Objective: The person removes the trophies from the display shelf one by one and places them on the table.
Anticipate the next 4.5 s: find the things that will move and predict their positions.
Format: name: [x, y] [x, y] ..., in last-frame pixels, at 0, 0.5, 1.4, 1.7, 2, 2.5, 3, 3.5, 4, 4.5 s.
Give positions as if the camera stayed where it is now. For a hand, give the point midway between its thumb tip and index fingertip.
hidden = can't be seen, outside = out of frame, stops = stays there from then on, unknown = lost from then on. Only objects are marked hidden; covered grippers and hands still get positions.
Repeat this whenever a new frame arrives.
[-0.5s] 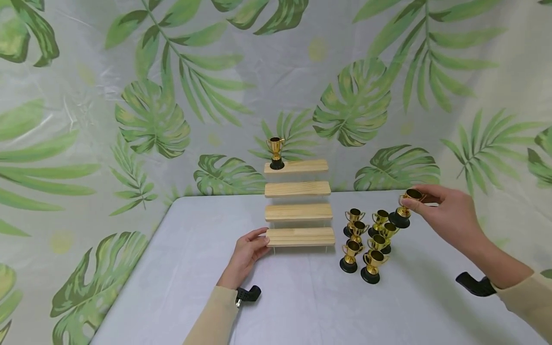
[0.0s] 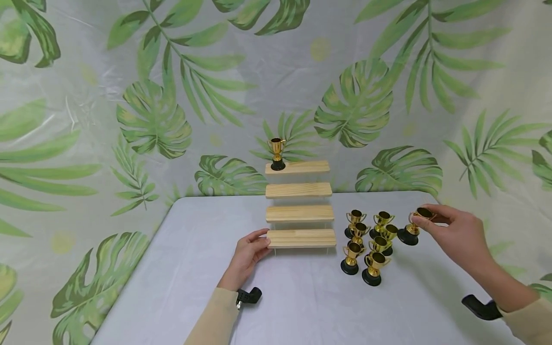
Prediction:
small gold trophy with black base: [414, 227] [411, 245] [406, 256] stops
right hand: [418, 213] [413, 231] [405, 243] [404, 244] [404, 245] [404, 245] [410, 244] [417, 242] [423, 238] [422, 232]

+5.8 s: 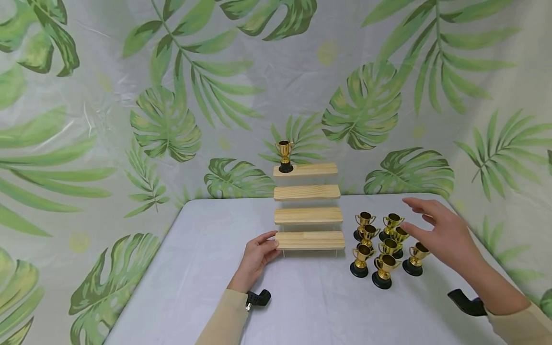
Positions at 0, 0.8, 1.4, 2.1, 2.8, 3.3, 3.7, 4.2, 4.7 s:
right hand: [403, 212] [384, 192] [370, 185] [350, 175] [331, 160] [321, 150] [309, 141] [295, 137] [287, 142]

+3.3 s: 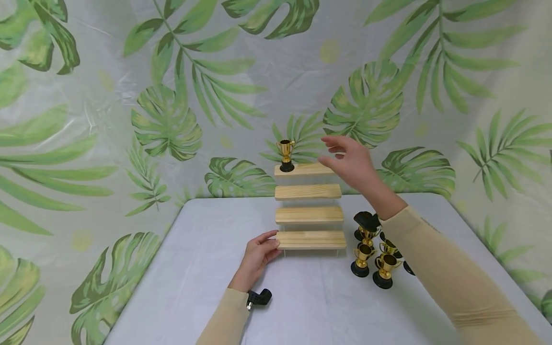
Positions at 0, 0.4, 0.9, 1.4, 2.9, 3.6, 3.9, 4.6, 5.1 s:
small gold trophy with black base: [286, 155] [286, 155] [286, 155] [286, 156] [286, 157] [291, 159] [293, 157] [303, 159] [316, 164]
right hand: [323, 149] [310, 141] [297, 137] [288, 141] [284, 146] [289, 147] [290, 146] [297, 149] [309, 155]

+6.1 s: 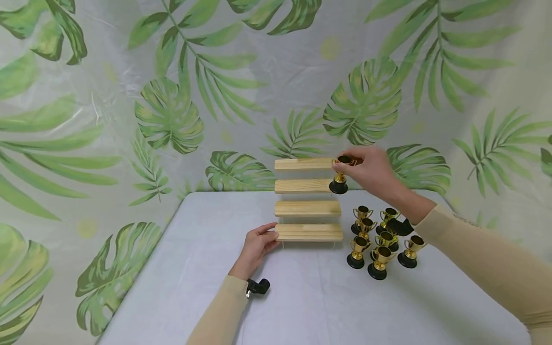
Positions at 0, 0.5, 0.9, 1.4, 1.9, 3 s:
small gold trophy with black base: [341, 175] [354, 186] [355, 202] [351, 216] [342, 229] [332, 250]
right hand: [336, 164] [352, 174] [354, 188] [351, 204] [342, 217] [329, 240]

